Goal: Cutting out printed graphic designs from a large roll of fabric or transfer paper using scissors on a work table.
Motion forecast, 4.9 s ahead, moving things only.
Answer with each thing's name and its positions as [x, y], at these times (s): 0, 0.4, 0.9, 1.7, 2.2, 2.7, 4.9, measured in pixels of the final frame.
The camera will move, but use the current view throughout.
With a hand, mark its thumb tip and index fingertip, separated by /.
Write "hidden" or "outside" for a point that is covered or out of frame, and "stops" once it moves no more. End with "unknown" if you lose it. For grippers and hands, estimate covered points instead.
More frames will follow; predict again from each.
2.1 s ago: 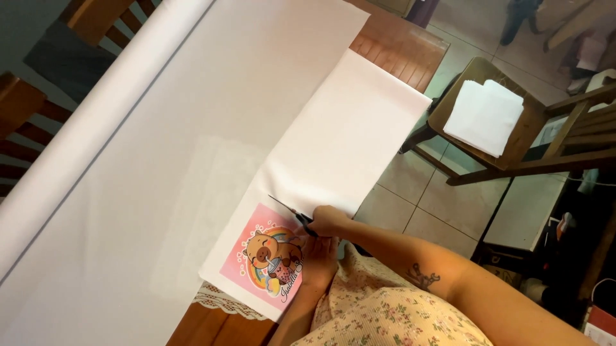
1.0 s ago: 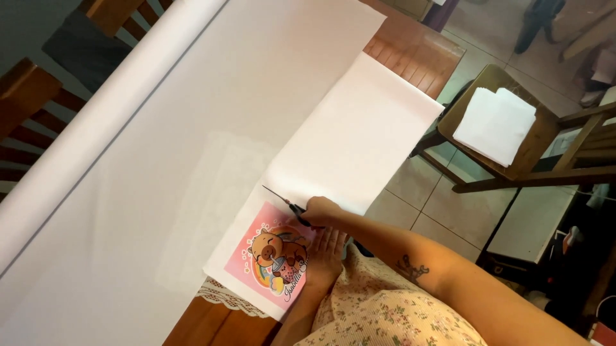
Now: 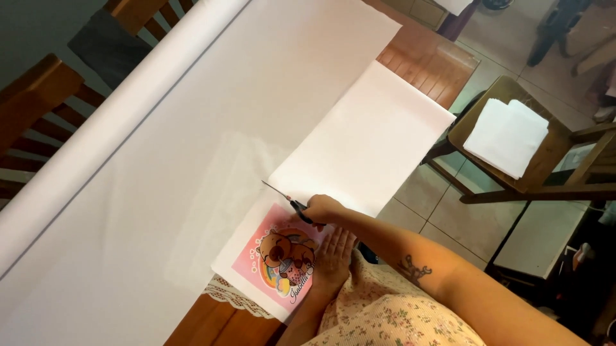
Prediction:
red and black scissors: [292, 202] [286, 197] [282, 195] [324, 206] [473, 105] [420, 79] hidden
pink capybara print: [277, 257] [278, 256] [277, 256] [284, 246] hidden hidden [364, 113]
right hand: [286, 222]/[312, 227] [278, 217]/[305, 221] [275, 214]/[301, 219] [323, 229]/[343, 226] [457, 115]/[456, 127] [427, 98]/[432, 93] [384, 119]/[384, 125]

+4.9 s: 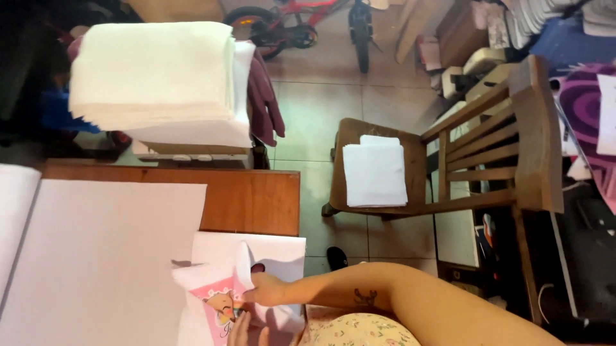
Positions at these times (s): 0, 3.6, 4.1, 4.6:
pink capybara print: [219, 303] [601, 66] outside hidden
right hand: [242, 298]/[248, 297] outside outside [486, 125]/[473, 120]

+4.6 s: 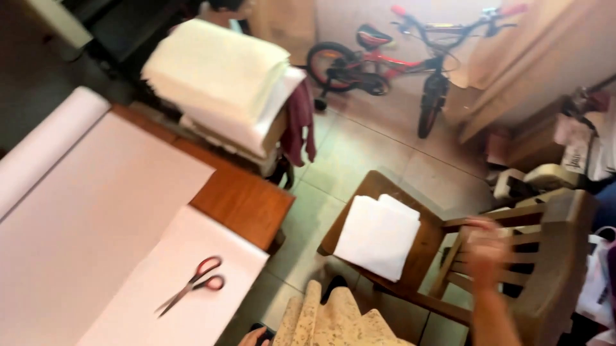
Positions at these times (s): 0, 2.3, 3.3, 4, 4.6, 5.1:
red and black scissors: [193, 284] [390, 171] [294, 308] [276, 296] [276, 294] [273, 291]
left hand: [269, 338]/[266, 323] [205, 320]/[187, 297] [236, 260]/[220, 245] stops
right hand: [480, 236]/[470, 225] [396, 177]/[386, 161] [303, 305]/[297, 331] [287, 289]/[279, 309] [286, 289]/[280, 316] [278, 282]/[277, 310]

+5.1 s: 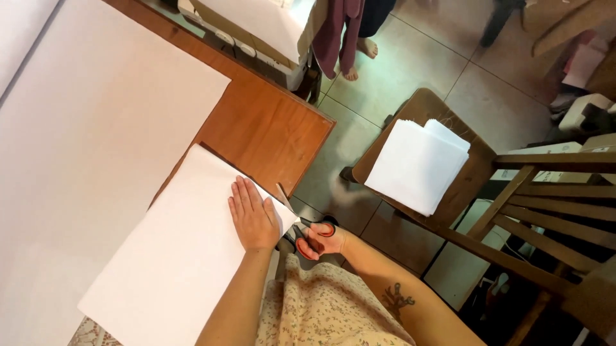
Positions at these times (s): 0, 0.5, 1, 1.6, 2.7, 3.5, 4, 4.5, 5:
red and black scissors: [300, 225] [297, 221] [296, 218] [299, 218] [294, 219] [285, 209] [289, 211] [283, 206] [286, 214]
folded white fabric piece: [185, 250] [185, 250] [185, 250] [167, 250] [175, 250] [182, 244] [171, 251] [173, 258] [173, 267]
left hand: [267, 200]/[248, 181] [268, 200]/[249, 182] [270, 201]/[250, 182] [244, 178]/[226, 161] [254, 186]/[235, 169] [262, 192]/[242, 173] [248, 180]/[242, 162] [248, 180]/[231, 162] [257, 192]/[240, 172]
right hand: [309, 222]/[308, 249] [308, 216]/[298, 243] [302, 216]/[293, 242] [303, 218]/[301, 239] [298, 220]/[300, 239] [286, 213]/[279, 231] [293, 220]/[280, 231] [281, 208]/[278, 226] [297, 219]/[292, 236]

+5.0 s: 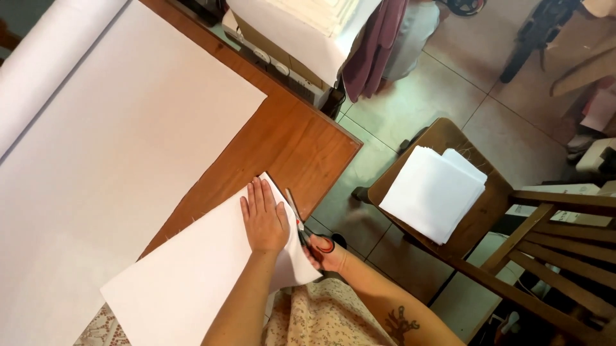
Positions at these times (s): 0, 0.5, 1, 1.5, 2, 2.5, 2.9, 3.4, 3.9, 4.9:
red and black scissors: [301, 228] [302, 229] [303, 227] [305, 227] [304, 221] [303, 220] [327, 204] [348, 199] [340, 191] [191, 274]
folded white fabric piece: [210, 269] [208, 273] [204, 275] [203, 276] [202, 279] [205, 273] [220, 246] [207, 238] [217, 241] [191, 246]
left hand: [280, 204]/[265, 183] [285, 210]/[270, 187] [298, 217]/[276, 191] [306, 226]/[282, 196] [310, 236]/[287, 202] [306, 242]/[287, 208] [297, 217]/[283, 191] [283, 162]/[263, 144] [239, 240]/[225, 219] [200, 265]/[201, 251]
right hand: [312, 235]/[305, 250] [310, 236]/[307, 257] [310, 233]/[308, 258] [311, 232]/[307, 251] [311, 228]/[309, 247] [306, 231]/[306, 255] [325, 217]/[318, 234] [322, 213]/[332, 202] [317, 212]/[327, 205] [207, 285]/[197, 277]

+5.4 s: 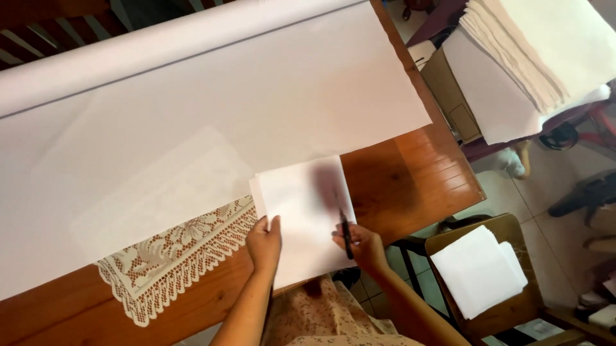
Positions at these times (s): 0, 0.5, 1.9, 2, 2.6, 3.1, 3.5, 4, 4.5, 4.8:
red and black scissors: [345, 226] [357, 205] [387, 302] [376, 307] [350, 280] [345, 278] [346, 281] [339, 284] [339, 280] [335, 272]
folded white fabric piece: [303, 219] [305, 223] [296, 220] [289, 220] [281, 218] stops
left hand: [276, 223]/[278, 228] [270, 231]/[268, 245] [345, 225]/[334, 202] [339, 222]/[326, 200] [332, 224]/[323, 200] stops
right hand: [330, 239]/[337, 235] [344, 222]/[357, 224] [398, 318]/[385, 330] [388, 323]/[379, 341] [368, 295]/[344, 317] [365, 287]/[338, 306] [365, 294]/[342, 314] [351, 294]/[340, 314] [349, 289]/[340, 308] [345, 281]/[332, 293]

